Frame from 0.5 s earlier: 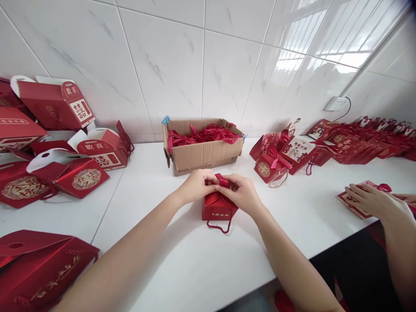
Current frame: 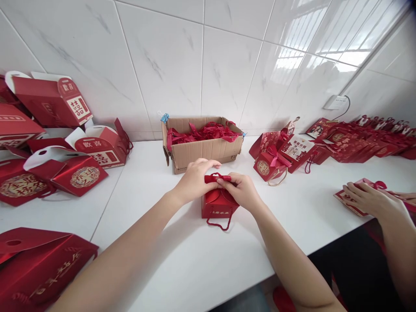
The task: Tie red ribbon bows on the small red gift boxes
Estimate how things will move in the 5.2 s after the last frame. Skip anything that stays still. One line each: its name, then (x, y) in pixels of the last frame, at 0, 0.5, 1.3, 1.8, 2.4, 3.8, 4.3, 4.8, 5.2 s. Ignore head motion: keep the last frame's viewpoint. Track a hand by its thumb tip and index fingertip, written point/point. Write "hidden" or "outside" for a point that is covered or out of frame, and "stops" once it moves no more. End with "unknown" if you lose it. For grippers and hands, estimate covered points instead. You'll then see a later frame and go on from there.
red satin ribbon: (216, 179) (220, 178) (222, 179) (221, 180) (222, 182) (222, 195) (222, 193) stops
left hand: (223, 182)/(221, 170) (220, 179)/(220, 178) (222, 185)/(220, 192) (219, 184)/(210, 193) (218, 183)/(229, 180) (221, 191)/(225, 194) (223, 192)/(220, 194) (217, 184)/(218, 188) (214, 182)/(215, 187)
right hand: (219, 180)/(219, 189) (221, 177)/(220, 183) (222, 178)/(223, 185) (221, 186)/(222, 183) (226, 188)/(226, 185) (230, 190)/(224, 195) (230, 189)/(225, 191) (230, 188)/(224, 190) (230, 193)/(228, 193)

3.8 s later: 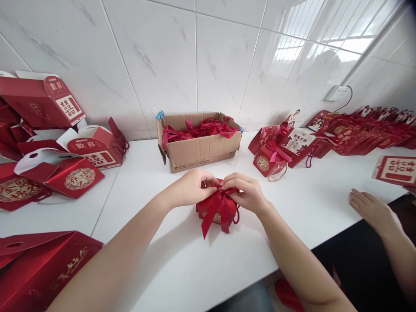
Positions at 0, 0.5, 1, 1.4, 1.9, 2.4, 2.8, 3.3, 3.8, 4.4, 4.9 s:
left hand: (218, 189)/(223, 192) (220, 191)/(218, 192) (215, 182)/(216, 186) (211, 180)/(212, 185) (209, 183)/(210, 187) (206, 185)/(211, 185) (216, 190)/(221, 191) (217, 186)/(220, 191) (218, 191)/(219, 196) (217, 193)/(216, 199) (213, 194)/(219, 201)
right hand: (228, 188)/(222, 193) (228, 187)/(223, 189) (228, 186)/(221, 189) (228, 191)/(226, 192) (235, 191)/(232, 192) (234, 189)/(236, 197) (228, 192)/(222, 191) (227, 187)/(224, 190) (227, 186)/(226, 189) (231, 198)/(234, 196) (234, 195)/(225, 191)

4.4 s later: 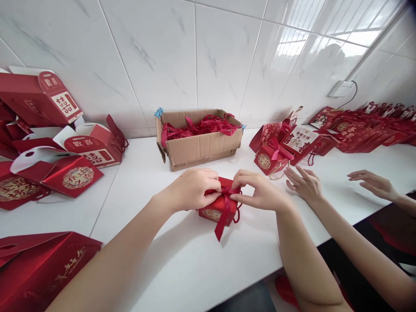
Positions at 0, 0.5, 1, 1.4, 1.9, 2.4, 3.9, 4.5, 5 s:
red satin ribbon: (226, 195) (223, 195) (223, 200) (220, 196) (218, 193) (217, 191) (224, 191) (228, 195) (227, 188)
left hand: (218, 192)/(216, 198) (213, 193)/(220, 200) (216, 204)/(217, 209) (218, 190)/(219, 193) (213, 183)/(212, 187) (213, 183)/(210, 188) (222, 188)/(230, 189) (227, 191)/(225, 194) (224, 186)/(222, 190)
right hand: (232, 197)/(235, 195) (235, 194)/(226, 190) (234, 194)/(220, 195) (234, 194)/(219, 197) (236, 195)/(217, 197) (237, 196)/(220, 191) (237, 194)/(231, 191) (244, 193)/(243, 197) (241, 182)/(239, 183)

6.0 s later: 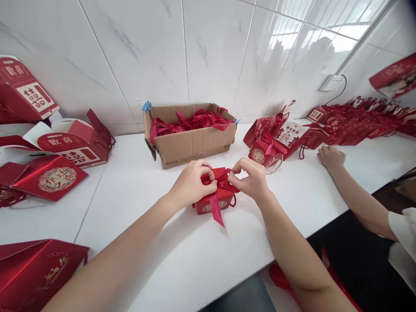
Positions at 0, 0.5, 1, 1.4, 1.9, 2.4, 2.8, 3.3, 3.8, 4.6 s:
red satin ribbon: (221, 182) (219, 182) (218, 183) (217, 181) (210, 180) (209, 182) (210, 184) (214, 183) stops
left hand: (216, 182)/(213, 185) (216, 181)/(212, 184) (215, 182)/(211, 185) (217, 180)/(212, 184) (202, 182)/(203, 178) (203, 178)/(200, 181) (201, 177)/(196, 180) (203, 178)/(197, 178) (207, 175)/(193, 183) (204, 174)/(191, 182)
right hand: (234, 171)/(238, 176) (230, 187)/(247, 196) (232, 195)/(250, 205) (237, 188)/(255, 201) (216, 178)/(214, 172) (212, 183)/(213, 184) (213, 184)/(215, 187) (225, 175)/(234, 185) (226, 175)/(235, 184) (229, 173)/(236, 181)

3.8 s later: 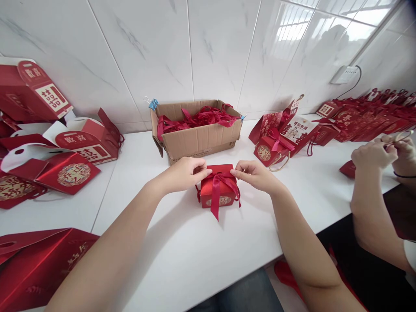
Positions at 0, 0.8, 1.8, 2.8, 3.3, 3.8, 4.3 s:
left hand: (212, 171)/(199, 178) (210, 170)/(196, 178) (214, 177)/(212, 180) stops
right hand: (231, 171)/(240, 180) (234, 169)/(241, 177) (221, 180)/(216, 183) (224, 195)/(215, 186) (213, 199)/(212, 187) (209, 205)/(213, 186) (210, 205)/(213, 190)

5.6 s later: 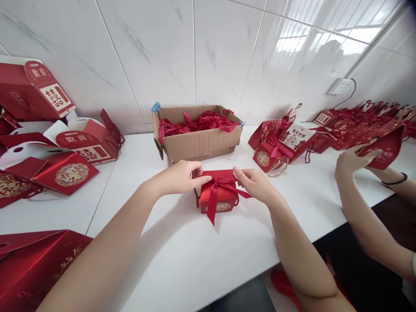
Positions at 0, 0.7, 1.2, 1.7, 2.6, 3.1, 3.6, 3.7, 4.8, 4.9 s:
left hand: (210, 180)/(198, 182) (210, 179)/(195, 183) (209, 181)/(194, 183) (208, 181)/(194, 184) (207, 169)/(199, 173) (202, 209)/(213, 162) (207, 208)/(212, 158) (206, 209)/(208, 157) (201, 206)/(199, 154) (196, 208)/(193, 162)
right hand: (232, 169)/(242, 187) (233, 172)/(238, 183) (233, 172)/(240, 183) (233, 172)/(240, 184) (242, 160)/(244, 174) (226, 207)/(223, 160) (224, 204)/(222, 160) (225, 204)/(223, 159) (234, 207)/(230, 153) (236, 206)/(229, 159)

